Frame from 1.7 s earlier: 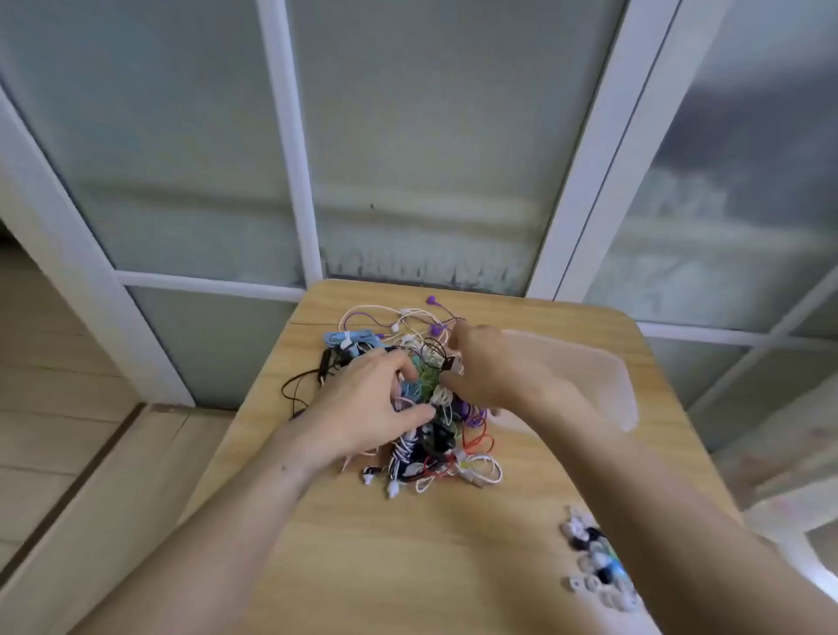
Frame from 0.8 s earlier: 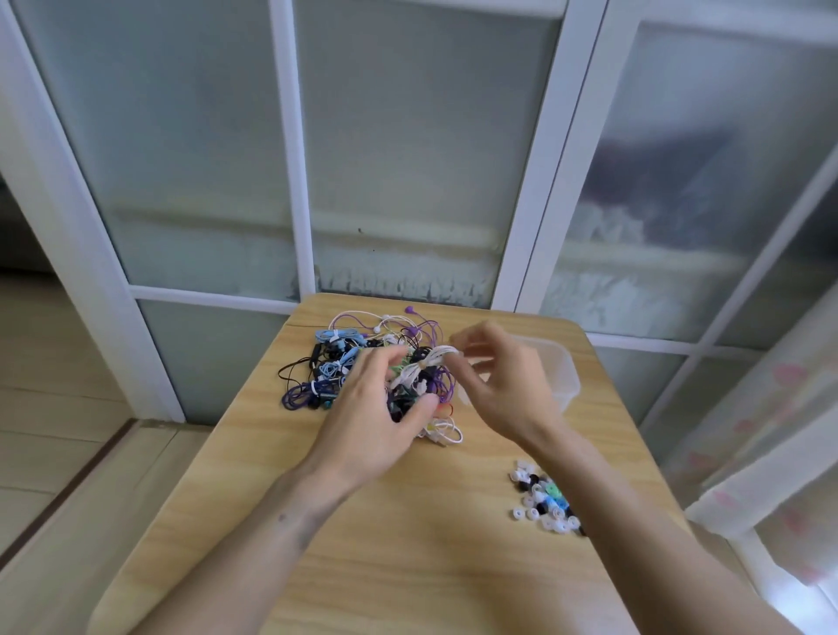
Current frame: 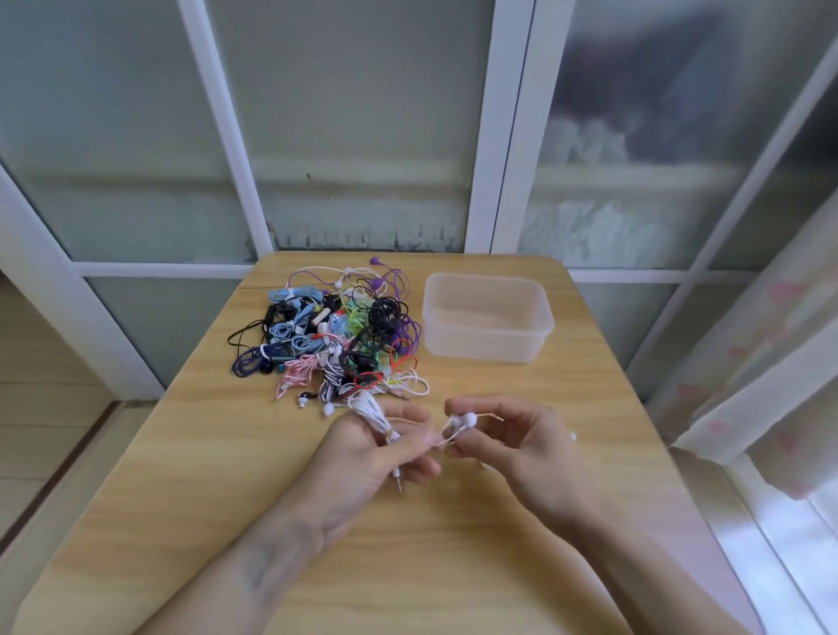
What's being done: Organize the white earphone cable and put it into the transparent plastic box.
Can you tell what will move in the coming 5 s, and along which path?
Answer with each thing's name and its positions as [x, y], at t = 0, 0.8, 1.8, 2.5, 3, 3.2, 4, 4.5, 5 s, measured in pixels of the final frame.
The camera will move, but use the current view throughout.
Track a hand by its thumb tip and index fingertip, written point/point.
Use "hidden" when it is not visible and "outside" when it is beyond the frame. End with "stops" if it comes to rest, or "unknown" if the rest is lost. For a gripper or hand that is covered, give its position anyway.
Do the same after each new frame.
white coiled earphones with jack plug: [382, 426] [394, 459] [400, 452] [414, 453] [417, 456] [415, 459] [419, 439] [407, 432] [408, 437]
left hand: [436, 435]/[427, 419] [437, 450]/[447, 448] [454, 443]/[444, 439] [461, 434]/[456, 436] [450, 435]/[448, 432] [444, 432]/[445, 439] [455, 409]/[458, 433] [454, 422]/[462, 402] [453, 421]/[470, 401]
right hand: [455, 434]/[450, 408] [461, 450]/[440, 429] [524, 394]/[510, 393] [488, 413]/[493, 421] [485, 410]/[489, 419] [476, 411]/[485, 421] [477, 426]/[471, 412] [474, 432]/[467, 413] [477, 442]/[469, 426]

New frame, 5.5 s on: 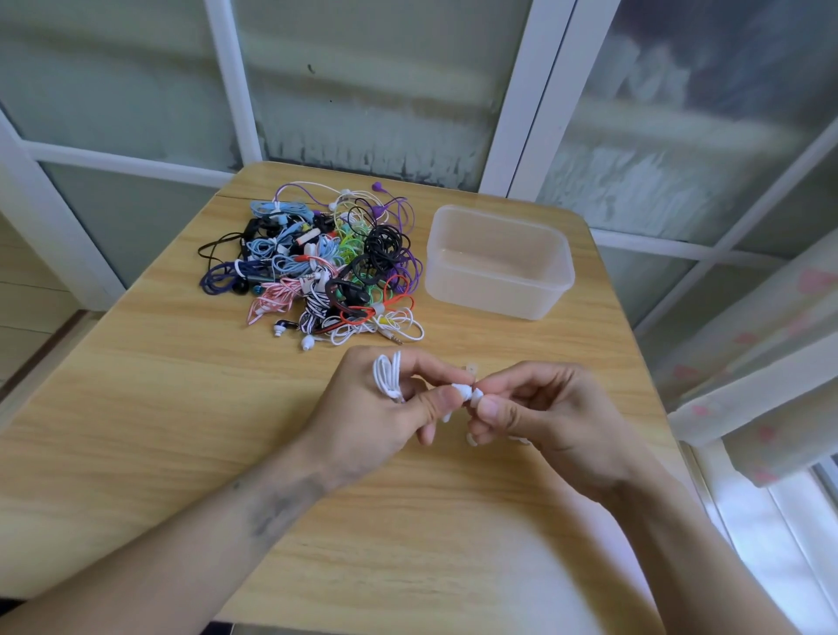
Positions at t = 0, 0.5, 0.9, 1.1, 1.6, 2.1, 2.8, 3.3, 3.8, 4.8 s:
white silicone ear tip: [477, 395] [473, 406] [471, 403] [470, 391] [456, 366] [446, 347] [430, 338] [444, 346] [437, 347] [451, 363]
white silicone ear tip: hidden hidden hidden hidden hidden [475, 390] [483, 354] hidden hidden [466, 380]
left hand: [461, 390]/[467, 382] [463, 403]/[468, 401] [460, 398]/[464, 394] [463, 390]/[467, 381] [449, 366]/[453, 361] [443, 369]/[449, 351] [439, 362]/[437, 339] [447, 359]/[450, 355] [447, 355]/[439, 354] [450, 377]/[444, 362]
right hand: [481, 409]/[475, 401] [474, 413]/[478, 407] [465, 412]/[468, 407] [478, 408]/[474, 389] [462, 373]/[455, 358] [484, 381]/[478, 387] [497, 352]/[492, 362] [471, 381]/[464, 370] [454, 386]/[460, 376] [476, 388]/[460, 383]

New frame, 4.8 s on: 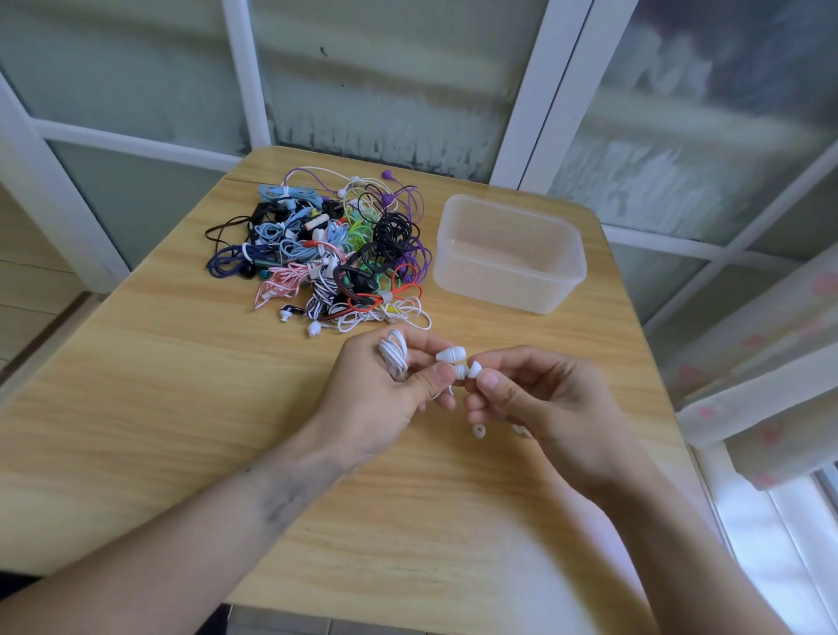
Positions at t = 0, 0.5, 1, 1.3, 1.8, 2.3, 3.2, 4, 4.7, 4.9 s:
white coiled earphones with jack plug: [399, 357] [404, 358] [408, 365] [405, 364] [407, 366] [400, 356] [511, 238] [502, 265] stops
white knotted earphones with yellow tag: [388, 312] [388, 312] [388, 312] [388, 312] [388, 312] [388, 312] [388, 312] [416, 306] [411, 336] [415, 332]
white silicone ear tip: [460, 354] [466, 362] [470, 379] [465, 378] [466, 381] [460, 355] hidden hidden hidden hidden
white silicone ear tip: [475, 371] [477, 385] [474, 397] [469, 396] [469, 397] [465, 370] hidden hidden hidden hidden
left hand: [458, 368]/[453, 352] [461, 378]/[457, 361] [460, 392]/[460, 373] [460, 393]/[459, 375] [458, 393]/[459, 379] [458, 369]/[451, 354] [537, 237]/[513, 215] [425, 313]/[420, 302] [393, 302]/[409, 295] [414, 332]/[413, 308]
right hand: [485, 379]/[468, 374] [484, 396]/[472, 390] [484, 418]/[467, 399] [472, 410]/[463, 400] [474, 408]/[467, 397] [468, 373]/[463, 369] [531, 331]/[526, 327] [501, 353]/[496, 352] [440, 384]/[448, 352] [449, 379]/[455, 358]

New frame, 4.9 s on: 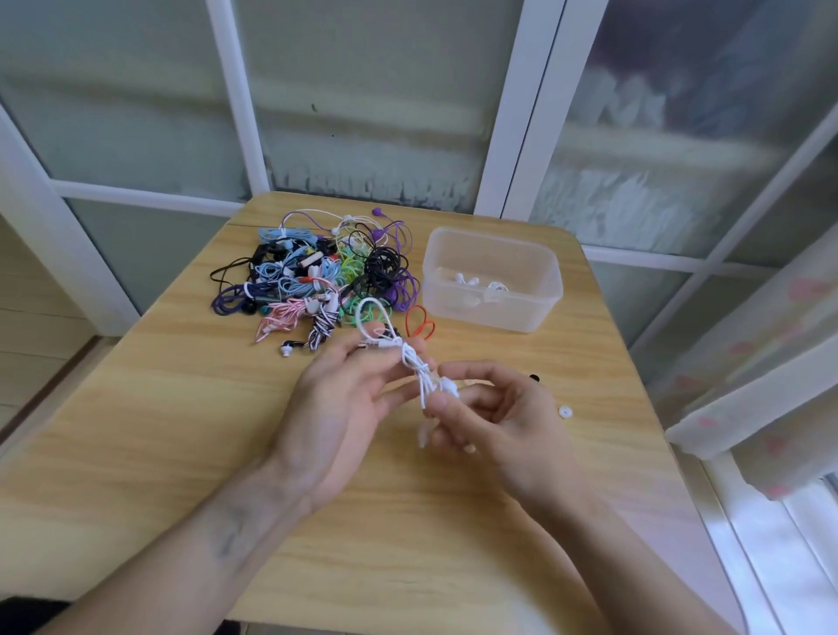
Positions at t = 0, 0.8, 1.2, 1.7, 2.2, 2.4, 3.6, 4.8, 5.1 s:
white knotted earphones with yellow tag: [407, 356] [401, 386] [388, 382] [381, 379] [394, 383] [392, 380] [401, 386] [380, 390] [387, 389]
translucent silicone ear tip: [469, 380] [469, 380] [469, 380] [464, 365] [448, 389] [443, 389] [453, 411] [435, 397] [441, 405]
left hand: [398, 355]/[398, 334] [447, 421]/[424, 358] [427, 401]/[412, 355] [418, 393]/[405, 346] [435, 394]/[414, 346] [434, 391]/[410, 348] [439, 417]/[431, 365] [424, 398]/[407, 366] [423, 404]/[406, 361]
right hand: [434, 397]/[440, 377] [441, 392]/[427, 384] [490, 365]/[476, 360] [468, 371]/[468, 365] [448, 408]/[452, 392] [449, 405]/[446, 395] [460, 422]/[446, 413] [575, 406]/[557, 393] [572, 413]/[561, 411]

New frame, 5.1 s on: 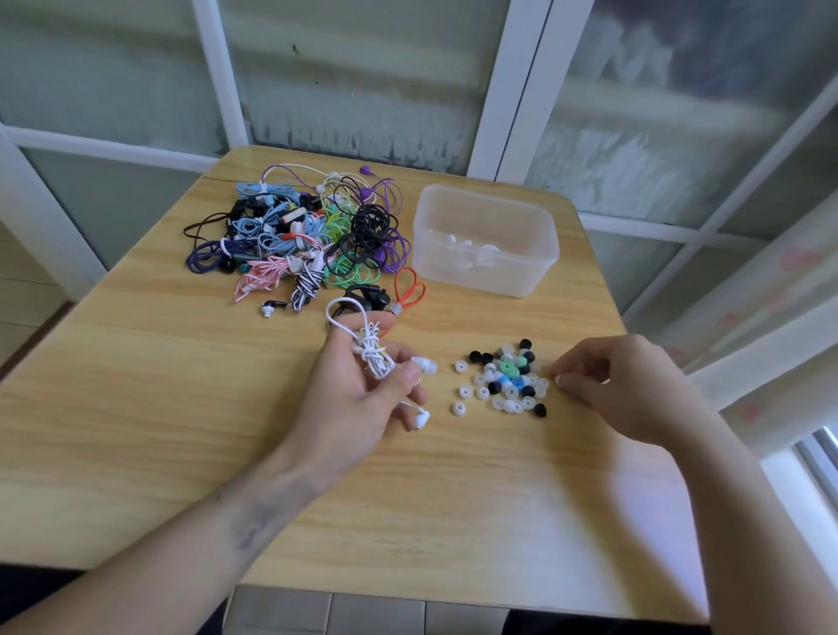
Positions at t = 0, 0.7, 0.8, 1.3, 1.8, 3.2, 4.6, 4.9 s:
white knotted earphones with yellow tag: [375, 354] [401, 373] [397, 369] [351, 333] [353, 332] [388, 342] [403, 358] [408, 371]
translucent silicone ear tip: [431, 367] [420, 399] [415, 394] [398, 349] [412, 338] [419, 385] [431, 413] [433, 429]
translucent silicone ear tip: [508, 350] [504, 346] [502, 344] hidden hidden [451, 348] [460, 375] [460, 392]
left hand: [413, 365]/[395, 320] [420, 393]/[418, 315] [413, 385]/[411, 315] [388, 344]/[363, 310] [415, 350]/[391, 310] [426, 352]/[428, 366] [446, 373]/[455, 393] [447, 395]/[457, 411]
right hand: [564, 377]/[553, 375] [506, 337]/[507, 341] [502, 339]/[504, 340] [467, 373]/[470, 351] [434, 371]/[438, 360] [457, 361]/[454, 346] [468, 383]/[460, 363] [468, 402]/[460, 381]

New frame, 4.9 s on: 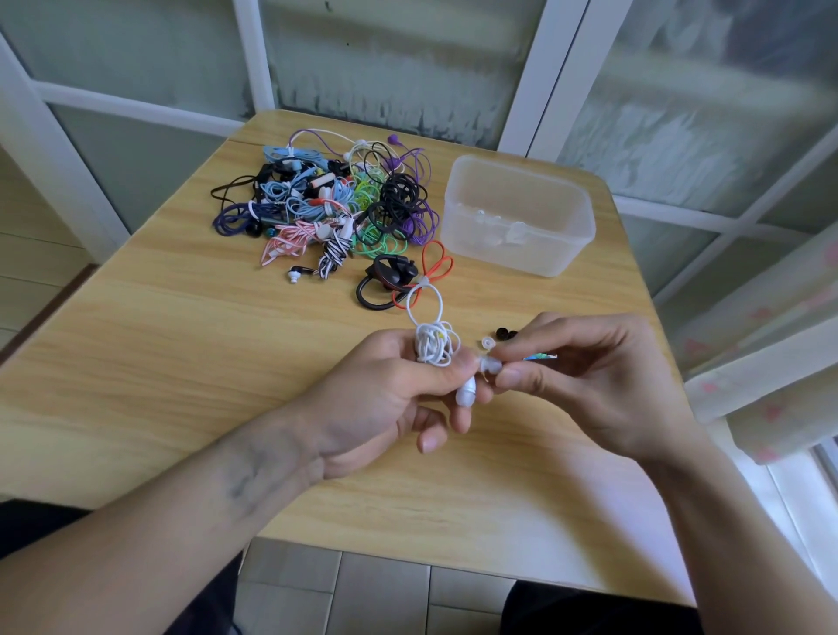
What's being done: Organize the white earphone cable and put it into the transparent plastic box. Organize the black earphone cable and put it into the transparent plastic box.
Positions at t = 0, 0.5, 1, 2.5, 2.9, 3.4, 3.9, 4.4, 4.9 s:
white knotted earphones with yellow tag: [436, 343] [437, 365] [423, 357] [501, 211] stops
black ear-hook earphones with red cable: [395, 275] [395, 275] [395, 275] [395, 275] [430, 265] [403, 251] [416, 326] [411, 335] [417, 336]
translucent silicone ear tip: [465, 399] [465, 423] [454, 417] hidden hidden hidden hidden hidden hidden
translucent silicone ear tip: [492, 365] [485, 390] [471, 378] hidden hidden hidden hidden hidden hidden
left hand: [482, 366]/[490, 383] [479, 395]/[479, 402] [469, 384]/[466, 386] [491, 171]/[491, 134] [425, 290]/[419, 271] [379, 210]/[404, 216] [422, 344]/[406, 298] [427, 358]/[415, 314] [419, 327]/[420, 312]
right hand: [502, 375]/[494, 353] [494, 393]/[487, 376] [475, 388]/[480, 377] [552, 280]/[558, 255] [535, 289]/[531, 280] [467, 308]/[481, 276] [436, 346]/[451, 298] [435, 359]/[445, 333] [422, 377]/[446, 323]

